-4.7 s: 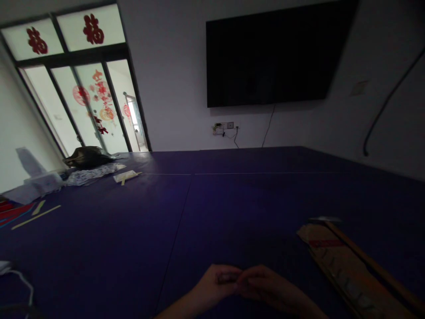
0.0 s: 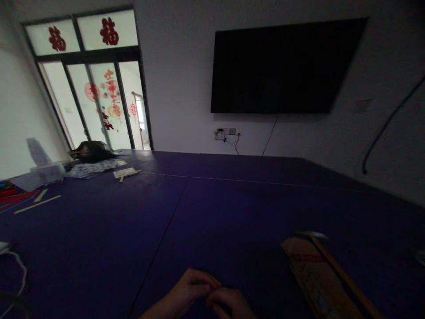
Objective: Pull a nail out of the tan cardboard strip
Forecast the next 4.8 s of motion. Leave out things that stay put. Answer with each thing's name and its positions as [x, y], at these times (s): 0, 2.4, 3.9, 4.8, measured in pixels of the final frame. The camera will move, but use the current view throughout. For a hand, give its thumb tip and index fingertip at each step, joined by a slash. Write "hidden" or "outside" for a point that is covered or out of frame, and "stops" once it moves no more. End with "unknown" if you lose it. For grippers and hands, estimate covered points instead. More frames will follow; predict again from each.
tan cardboard strip with red stripes: [317, 281] [293, 291] [220, 267] [220, 256]
left hand: [213, 291]/[217, 293] [217, 301]/[222, 304] [199, 286]/[199, 248] [204, 278]/[201, 247]
right hand: [218, 312]/[206, 312] [308, 297]/[301, 274] [259, 260]/[257, 264] [254, 259]/[253, 252]

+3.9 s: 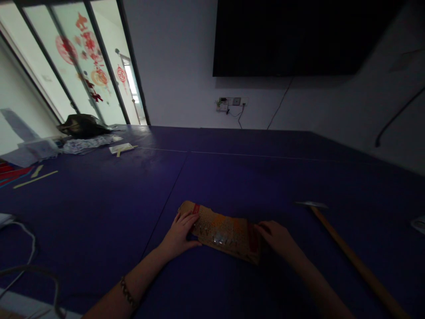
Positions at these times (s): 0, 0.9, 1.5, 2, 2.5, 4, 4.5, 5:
tan cardboard strip with red stripes: [220, 233] [220, 223] [219, 223] [220, 223] [219, 222] stops
left hand: [200, 247]/[200, 217] [204, 241]/[201, 216] [200, 236]/[200, 219] [199, 231]/[200, 226] [197, 229]/[199, 230] [198, 217]/[204, 220] [195, 215]/[199, 220] [193, 216]/[195, 221]
right hand: [256, 226]/[254, 229] [252, 225]/[251, 219] [250, 225]/[241, 225] [251, 226]/[242, 224] [249, 227]/[240, 219] [238, 221]/[234, 228] [251, 216]/[242, 224] [235, 224]/[234, 224]

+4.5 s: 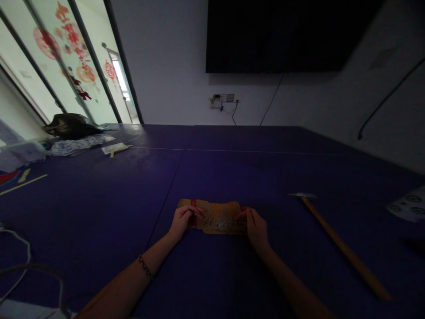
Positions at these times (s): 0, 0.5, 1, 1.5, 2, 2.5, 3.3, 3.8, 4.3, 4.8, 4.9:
left hand: [194, 212]/[198, 216] [192, 212]/[194, 217] [210, 227]/[210, 221] [210, 226]/[212, 223] [211, 228]/[214, 226] [213, 227]/[214, 227] [195, 204]/[199, 212] [215, 227]/[216, 226] [215, 226]/[218, 227] [213, 219]/[213, 226] [208, 213]/[208, 225]
right hand: [247, 209]/[239, 218] [233, 218]/[232, 218] [229, 225]/[228, 227] [231, 221]/[228, 222] [240, 211]/[237, 217] [228, 213]/[229, 216] [226, 227]/[228, 229] [227, 223]/[230, 227] [229, 215]/[235, 222] [226, 217]/[229, 224] [221, 231]/[226, 227]

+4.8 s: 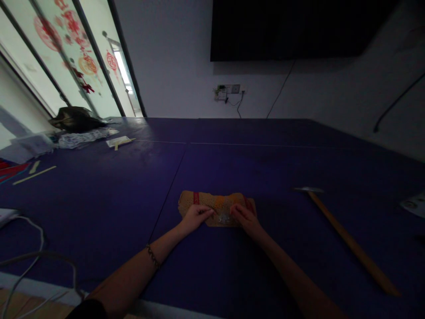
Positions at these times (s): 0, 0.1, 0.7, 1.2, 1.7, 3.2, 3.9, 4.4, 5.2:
bunch of small metal nails: [224, 216] [224, 216] [224, 216] [223, 219] [222, 218] [208, 232] [210, 237] stops
left hand: [216, 212]/[216, 218] [211, 206]/[211, 217] [209, 204]/[209, 214] [221, 225]/[223, 224] [221, 221]/[221, 221] [209, 216]/[218, 224] [206, 219]/[214, 223] [208, 222]/[214, 228] [211, 226]/[215, 226]
right hand: [229, 210]/[232, 217] [223, 223]/[229, 220] [232, 209]/[227, 216] [229, 209]/[226, 217] [227, 213]/[223, 220] [211, 216]/[212, 212] [207, 228]/[204, 223] [212, 237]/[206, 235] [214, 230]/[204, 219]

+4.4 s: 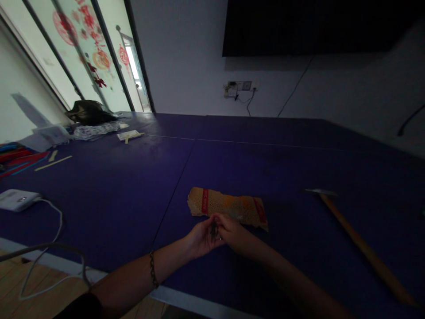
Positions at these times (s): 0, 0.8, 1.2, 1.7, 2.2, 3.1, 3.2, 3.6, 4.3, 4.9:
left hand: [214, 216]/[221, 223] [217, 221]/[222, 221] [222, 229]/[223, 226] [222, 228]/[215, 230] [220, 225]/[217, 228] [220, 228]/[215, 228] [220, 228]/[215, 229] [225, 244]/[220, 232] [229, 256]/[229, 235] [221, 230]/[227, 230]
right hand: [218, 231]/[213, 229] [221, 225]/[211, 214] [225, 222]/[213, 211] [222, 229]/[209, 224] unknown

